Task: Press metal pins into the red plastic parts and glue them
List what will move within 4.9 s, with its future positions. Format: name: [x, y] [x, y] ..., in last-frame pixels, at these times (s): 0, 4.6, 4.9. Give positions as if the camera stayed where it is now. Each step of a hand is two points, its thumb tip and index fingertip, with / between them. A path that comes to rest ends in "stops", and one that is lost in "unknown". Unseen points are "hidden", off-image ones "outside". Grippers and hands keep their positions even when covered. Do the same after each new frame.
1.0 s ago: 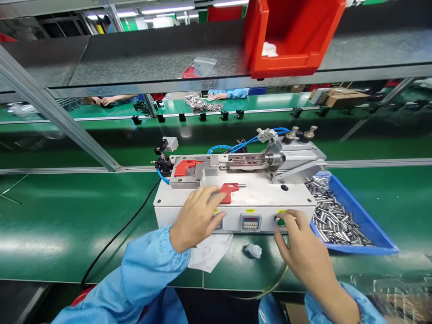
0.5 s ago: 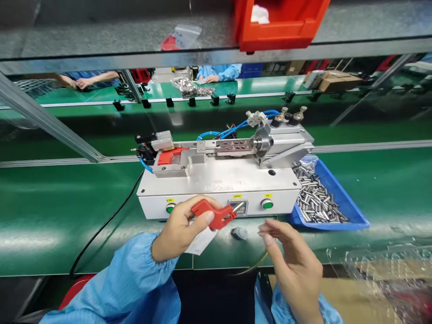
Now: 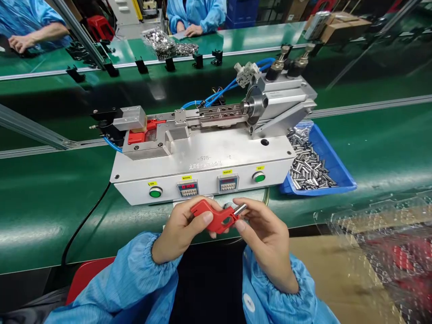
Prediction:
red plastic part with metal tip: [213, 217] [43, 194] [43, 194]
red plastic part: hidden [233, 270] [204, 232]
left hand: [214, 210]/[221, 212] [236, 279]/[244, 260] [206, 231]/[210, 229]
right hand: [235, 218]/[234, 201] [245, 262]/[246, 254] [244, 220]/[245, 210]

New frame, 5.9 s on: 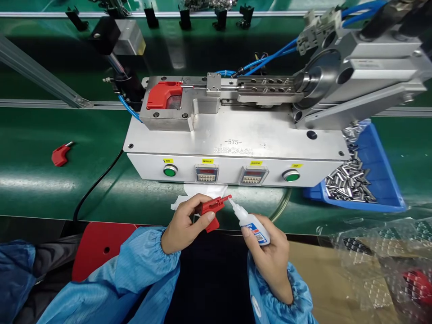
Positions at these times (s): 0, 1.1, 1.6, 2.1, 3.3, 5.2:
red plastic part with metal tip: [163, 94] [163, 94] [163, 94] [163, 94] outside [278, 226]
red plastic part: [212, 211] [206, 209] [201, 201] [176, 192] [155, 185] [158, 190]
white glue bottle: [251, 224] [257, 215] [251, 202] [248, 198] stops
white tissue: [201, 193] [201, 193] [201, 193] [201, 193] [201, 193] [216, 90]
left hand: [215, 211]/[216, 208] [209, 204]/[211, 205] [200, 196]/[204, 198] [180, 194]/[178, 188] [155, 186]/[155, 179] [195, 84]/[197, 86]
right hand: [242, 222]/[240, 222] [247, 213]/[245, 209] [246, 202]/[246, 194] unknown

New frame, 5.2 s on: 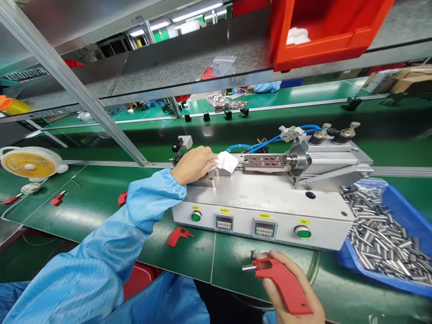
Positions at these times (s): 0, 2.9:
red plastic part with metal tip: [282, 281] [297, 279]
white tissue: [227, 162] [205, 146]
left hand: [213, 161]/[214, 161] [183, 143]/[188, 148]
right hand: [267, 271]/[268, 252] [279, 272]/[287, 250]

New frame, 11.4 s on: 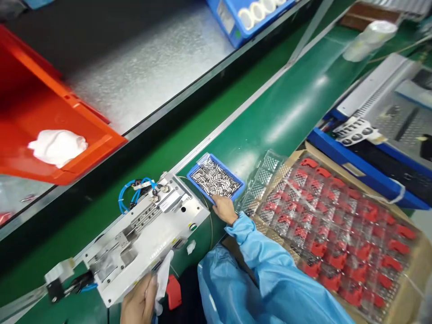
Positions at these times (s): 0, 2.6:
right hand: [209, 205]/[211, 201] [128, 300]/[154, 296]

